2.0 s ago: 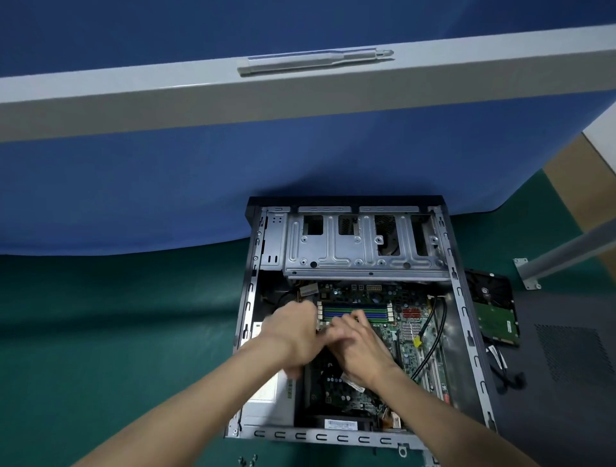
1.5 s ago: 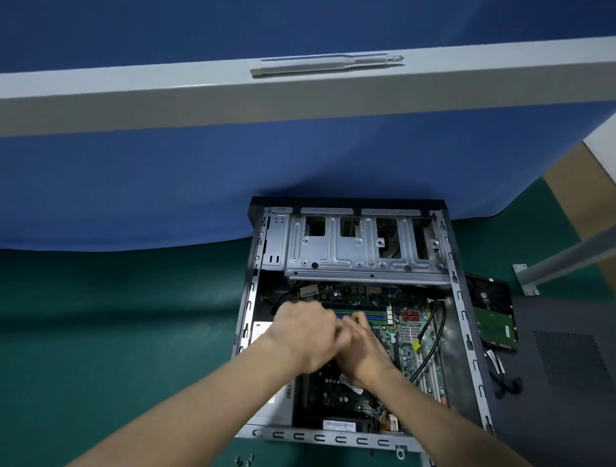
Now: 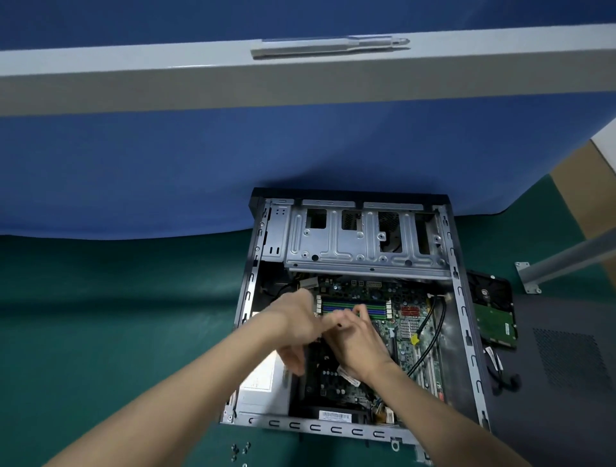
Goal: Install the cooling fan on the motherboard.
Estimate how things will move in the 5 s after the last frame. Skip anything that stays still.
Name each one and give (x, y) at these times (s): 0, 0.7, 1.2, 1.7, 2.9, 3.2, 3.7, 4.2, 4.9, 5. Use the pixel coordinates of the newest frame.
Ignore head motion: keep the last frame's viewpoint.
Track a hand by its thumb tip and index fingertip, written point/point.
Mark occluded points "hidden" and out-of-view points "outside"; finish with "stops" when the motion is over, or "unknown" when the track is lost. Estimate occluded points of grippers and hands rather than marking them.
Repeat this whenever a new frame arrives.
green-handled screwdriver: hidden (304, 352) (307, 360) (305, 363) (315, 360) (317, 360) hidden hidden hidden hidden
left hand: (347, 322)/(311, 335) (298, 342)/(296, 333) (304, 352)/(299, 344) (300, 354)/(297, 347) (315, 344)/(326, 326) (323, 336)/(311, 357) (348, 366)/(343, 348) (310, 356)/(310, 363) (323, 372)/(319, 370) (350, 343)/(322, 364)
right hand: (332, 340)/(322, 329) (317, 354)/(322, 304) (321, 366)/(319, 310) (320, 364)/(319, 312) (314, 356)/(302, 330) (316, 357)/(314, 352) (339, 327)/(320, 339) (322, 354)/(320, 344) (336, 361)/(317, 350) (335, 367)/(317, 360)

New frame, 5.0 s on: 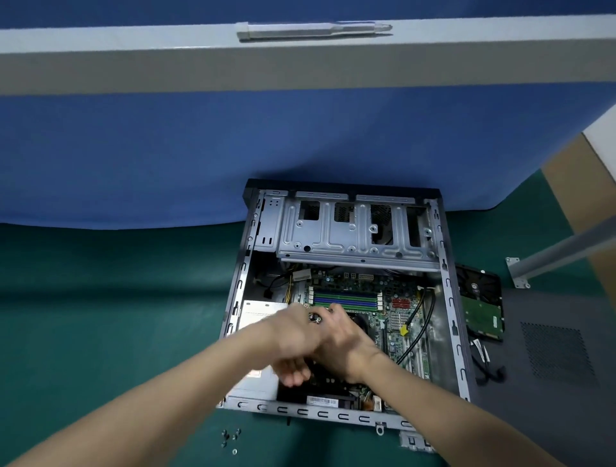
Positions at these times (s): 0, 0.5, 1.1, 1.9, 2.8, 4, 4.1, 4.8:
green-handled screwdriver: hidden hidden hidden hidden (472, 307) hidden hidden (528, 348)
black cable with white connector: (424, 330) (424, 330) (424, 330) (424, 330) (424, 330) (424, 330) (424, 330) (421, 358)
left hand: (339, 331)/(311, 352) (323, 366)/(311, 361) (338, 330)/(308, 350) (301, 341)/(304, 348) (456, 327)/(456, 309) (378, 333)/(388, 329) (388, 340)/(392, 338) (411, 379)/(407, 375)
right hand: (325, 357)/(308, 349) (321, 348)/(305, 335) (309, 343)/(304, 325) (320, 342)/(307, 327) (465, 291)/(450, 299) (506, 301)/(502, 296) (481, 295)/(477, 293) (427, 338)/(425, 347)

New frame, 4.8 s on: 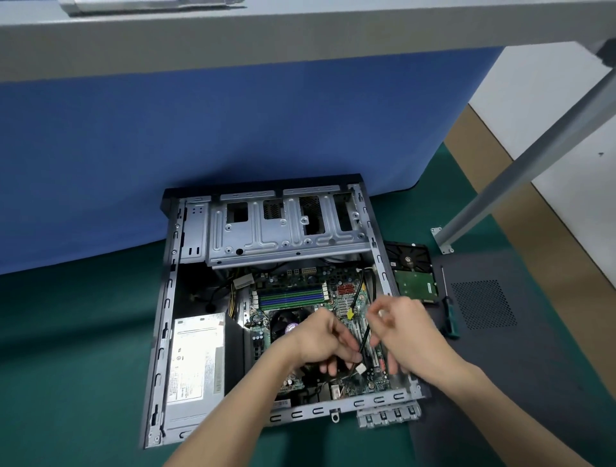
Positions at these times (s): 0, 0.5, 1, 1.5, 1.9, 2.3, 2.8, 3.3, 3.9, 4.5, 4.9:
black cable with white connector: (366, 335) (357, 338) (356, 320) (357, 307) (366, 315) (371, 315) (375, 313) (380, 312) (378, 313) (378, 309) (366, 290)
left hand: (359, 358)/(356, 356) (352, 365)/(351, 348) (360, 347)/(354, 343) (357, 346)/(362, 341) (365, 360)/(367, 349) (368, 358)/(372, 346) (376, 362)/(381, 359) (381, 364)/(376, 352) (382, 362)/(376, 353) (388, 373)/(374, 351) (366, 307)/(349, 293)
right hand: (367, 315)/(366, 324) (355, 318)/(351, 316) (346, 285)/(357, 240) (391, 275)/(394, 283) (390, 275)/(390, 291) (391, 275)/(389, 292) (390, 276)/(390, 292) (391, 276)/(389, 291) (391, 276)/(389, 291) (389, 275)/(389, 290) (390, 275)/(391, 285)

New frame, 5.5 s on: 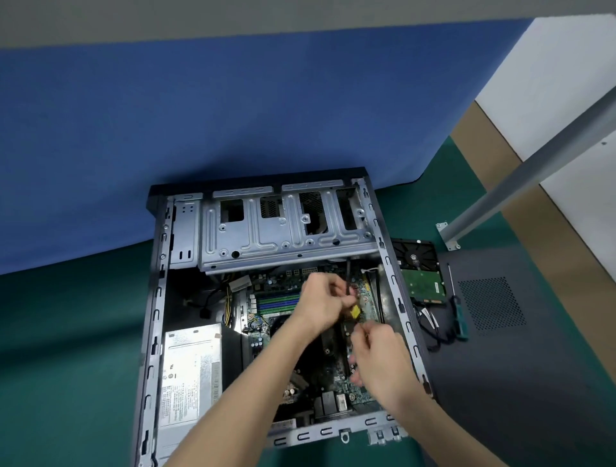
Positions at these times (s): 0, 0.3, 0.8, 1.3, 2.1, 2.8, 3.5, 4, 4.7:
black cable with yellow connector: (351, 299) (342, 296) (350, 300) (356, 290) (362, 283) hidden hidden hidden hidden
left hand: (352, 301)/(351, 299) (348, 303)/(339, 294) (341, 303)/(343, 300) (357, 288)/(348, 285) (360, 285)/(352, 281) (365, 281)/(353, 273) (367, 286)/(365, 283) stops
right hand: (355, 322)/(352, 338) (358, 305)/(349, 313) (359, 300)/(350, 309) (421, 237)/(405, 251) (396, 236)/(400, 270) stops

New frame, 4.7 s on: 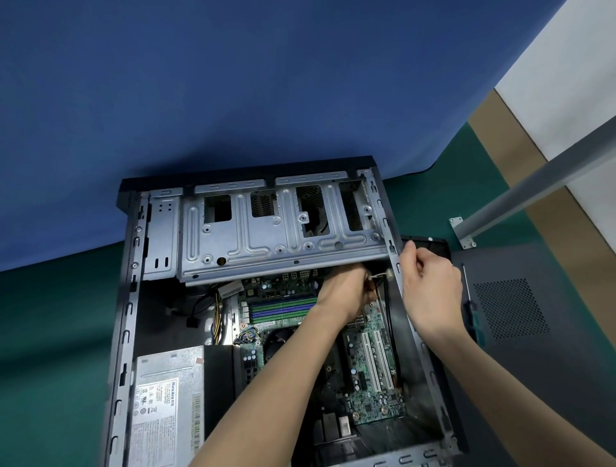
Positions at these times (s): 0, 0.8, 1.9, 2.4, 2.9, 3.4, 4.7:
left hand: (372, 293)/(368, 287) (369, 290)/(363, 288) (371, 290)/(366, 287) (365, 291)/(369, 290) (370, 289)/(371, 282) (371, 340)/(352, 325) (353, 390)/(341, 382)
right hand: (411, 241)/(412, 279) (411, 242)/(414, 281) (411, 243)/(413, 281) (411, 243)/(411, 281) (412, 243)/(411, 280) (414, 243)/(410, 280) (413, 260)/(412, 279)

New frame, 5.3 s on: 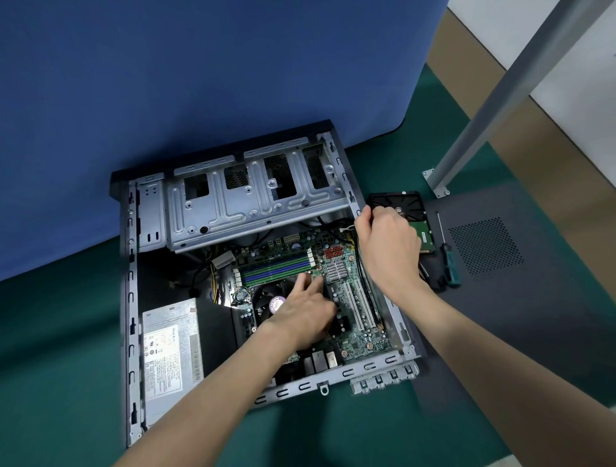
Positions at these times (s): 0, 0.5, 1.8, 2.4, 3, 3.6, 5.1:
black fan cable with white tag: (282, 344) (282, 344) (282, 344) (273, 346) (268, 357) (288, 347) (296, 340)
left hand: (323, 320)/(316, 327) (315, 315)/(318, 329) (238, 299)/(230, 290) (234, 328)/(239, 340) (238, 334)/(242, 339) (252, 336)/(263, 347) (266, 337)/(272, 343)
right hand: (370, 203)/(373, 220) (369, 204)/(373, 221) (276, 299)/(284, 307) (298, 349)/(286, 353) (313, 348)/(277, 357) (314, 353)/(310, 374) (294, 334)/(295, 345)

